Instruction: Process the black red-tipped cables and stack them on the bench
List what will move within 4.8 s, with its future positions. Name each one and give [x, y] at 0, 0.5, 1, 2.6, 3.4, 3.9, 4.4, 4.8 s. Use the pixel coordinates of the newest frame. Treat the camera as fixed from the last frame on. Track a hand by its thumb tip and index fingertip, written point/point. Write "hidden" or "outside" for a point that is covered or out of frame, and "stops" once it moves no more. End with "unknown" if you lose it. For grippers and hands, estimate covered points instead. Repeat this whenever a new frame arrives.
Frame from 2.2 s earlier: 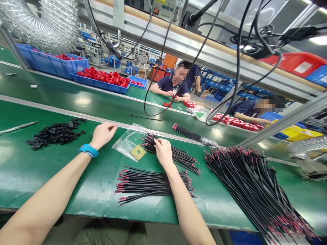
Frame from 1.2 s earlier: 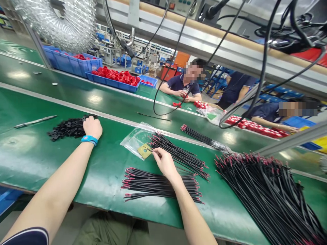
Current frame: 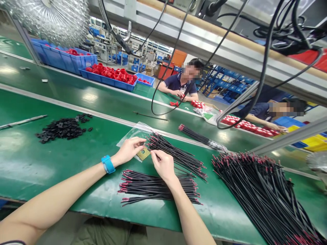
black red-tipped cable: [174, 167] [173, 165] [174, 165] [174, 170] [178, 158] [178, 157] hidden hidden
small black plastic clip: [145, 143] [146, 148] [148, 149] [149, 154] [158, 146] hidden hidden hidden
left hand: [144, 147]/[147, 141] [144, 150]/[149, 146] [147, 152]/[148, 147] [148, 156]/[152, 140] unknown
right hand: [153, 152]/[151, 155] [152, 153]/[151, 152] [153, 154]/[151, 153] [151, 153]/[150, 163] [160, 149]/[159, 146] [159, 150]/[160, 146] [153, 154]/[157, 154] [139, 177]/[141, 175]

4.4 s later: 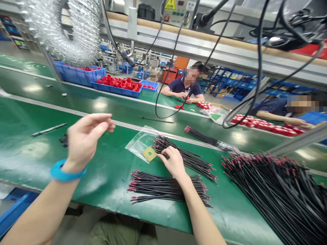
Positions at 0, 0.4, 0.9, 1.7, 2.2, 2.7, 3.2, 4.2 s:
black red-tipped cable: hidden [168, 181] [182, 172] [180, 170] [180, 168] [179, 167] [179, 167] [182, 157]
small black plastic clip: hidden hidden [107, 130] [144, 142] [150, 145] [155, 151] [154, 151] hidden
right hand: [159, 156]/[162, 156] [146, 178]/[148, 177] [156, 158]/[153, 158] [160, 154]/[157, 156] [160, 153]/[157, 153] [159, 154]/[156, 154] [157, 154]/[154, 154] [169, 147]/[167, 144]

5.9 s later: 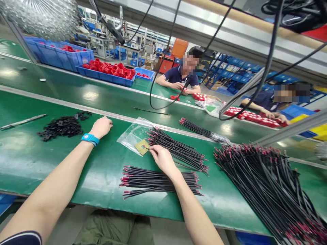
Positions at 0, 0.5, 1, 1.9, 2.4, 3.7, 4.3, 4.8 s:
black red-tipped cable: [175, 162] [175, 162] [176, 159] [177, 153] [176, 156] [176, 163] [179, 149] hidden
small black plastic clip: [111, 123] [119, 123] [146, 139] [146, 142] [147, 143] [151, 147] hidden hidden
left hand: [111, 125]/[110, 124] [121, 127]/[121, 125] [144, 140]/[148, 136] [145, 142]/[149, 140] [146, 143]/[149, 140] [148, 149]/[153, 134] [101, 117]/[96, 112] [91, 119]/[89, 119]
right hand: [151, 151]/[149, 151] [151, 150]/[150, 151] [155, 145]/[152, 147] [157, 145]/[154, 144] [154, 147]/[152, 146] [154, 148]/[152, 153] [162, 142]/[158, 139] [150, 155]/[154, 153]

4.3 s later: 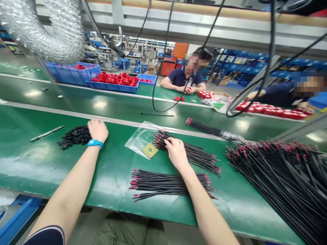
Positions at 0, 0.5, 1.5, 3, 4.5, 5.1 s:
black red-tipped cable: hidden hidden [171, 178] [185, 162] [190, 169] [185, 172]
small black plastic clip: hidden hidden hidden [120, 126] [117, 127] [140, 130]
left hand: [109, 125]/[105, 121] [101, 127]/[99, 127] [109, 127]/[109, 127] [124, 127]/[122, 127] [119, 128]/[118, 129] [140, 134]/[141, 130]
right hand: [168, 145]/[164, 142] [157, 159]/[161, 156] [153, 177]/[154, 173] [162, 150]/[159, 150] [164, 150]/[162, 152] [160, 149]/[158, 150]

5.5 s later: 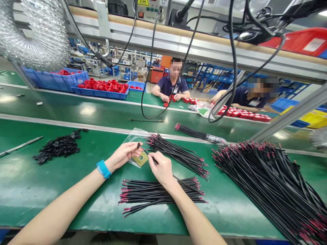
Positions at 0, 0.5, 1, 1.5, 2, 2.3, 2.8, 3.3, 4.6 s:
black red-tipped cable: [175, 177] [176, 166] [175, 168] [174, 172] [174, 167] [175, 169] [178, 158] hidden hidden
black red-tipped cable: hidden hidden hidden hidden hidden hidden hidden [162, 189] [176, 169]
small black plastic clip: [139, 145] [143, 151] [146, 158] [147, 158] [147, 154] [148, 156] hidden hidden hidden
small black plastic clip: hidden hidden hidden hidden hidden hidden hidden [87, 131] [137, 145]
left hand: [139, 146]/[143, 145] [143, 153]/[146, 151] [145, 158]/[151, 157] [144, 160]/[149, 145] [145, 157]/[148, 154] [146, 159]/[149, 156] [93, 134]/[88, 132] [90, 135]/[90, 134] [136, 145]/[138, 140]
right hand: [151, 156]/[148, 156] [153, 155]/[149, 154] [151, 157]/[150, 163] [149, 156]/[148, 164] [150, 156]/[148, 158] [150, 156]/[148, 161] [160, 150]/[158, 147] [140, 191]/[144, 186] [154, 154]/[151, 156]

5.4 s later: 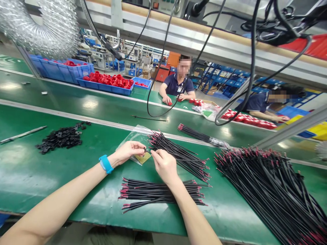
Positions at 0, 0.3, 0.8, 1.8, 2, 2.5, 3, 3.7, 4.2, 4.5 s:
black red-tipped cable: [179, 171] [179, 170] [178, 171] [176, 174] [177, 172] [180, 161] hidden hidden hidden hidden
black red-tipped cable: hidden hidden hidden hidden hidden hidden hidden [161, 184] [174, 175] [175, 171]
small black plastic clip: [145, 149] [148, 152] [149, 153] [148, 156] [149, 156] hidden hidden hidden hidden hidden
left hand: [145, 152]/[146, 149] [148, 156]/[148, 152] [149, 157]/[151, 147] [147, 159]/[150, 154] [148, 159]/[151, 153] [97, 127]/[91, 125] [95, 129]/[95, 127] [96, 130]/[98, 127] stops
right hand: [155, 155]/[151, 152] [154, 156]/[151, 157] [152, 154]/[148, 157] [149, 155]/[148, 162] [150, 156]/[149, 161] [162, 149]/[160, 146] [151, 162]/[153, 163] [139, 181]/[140, 183] [147, 165]/[145, 164] [151, 159]/[151, 162]

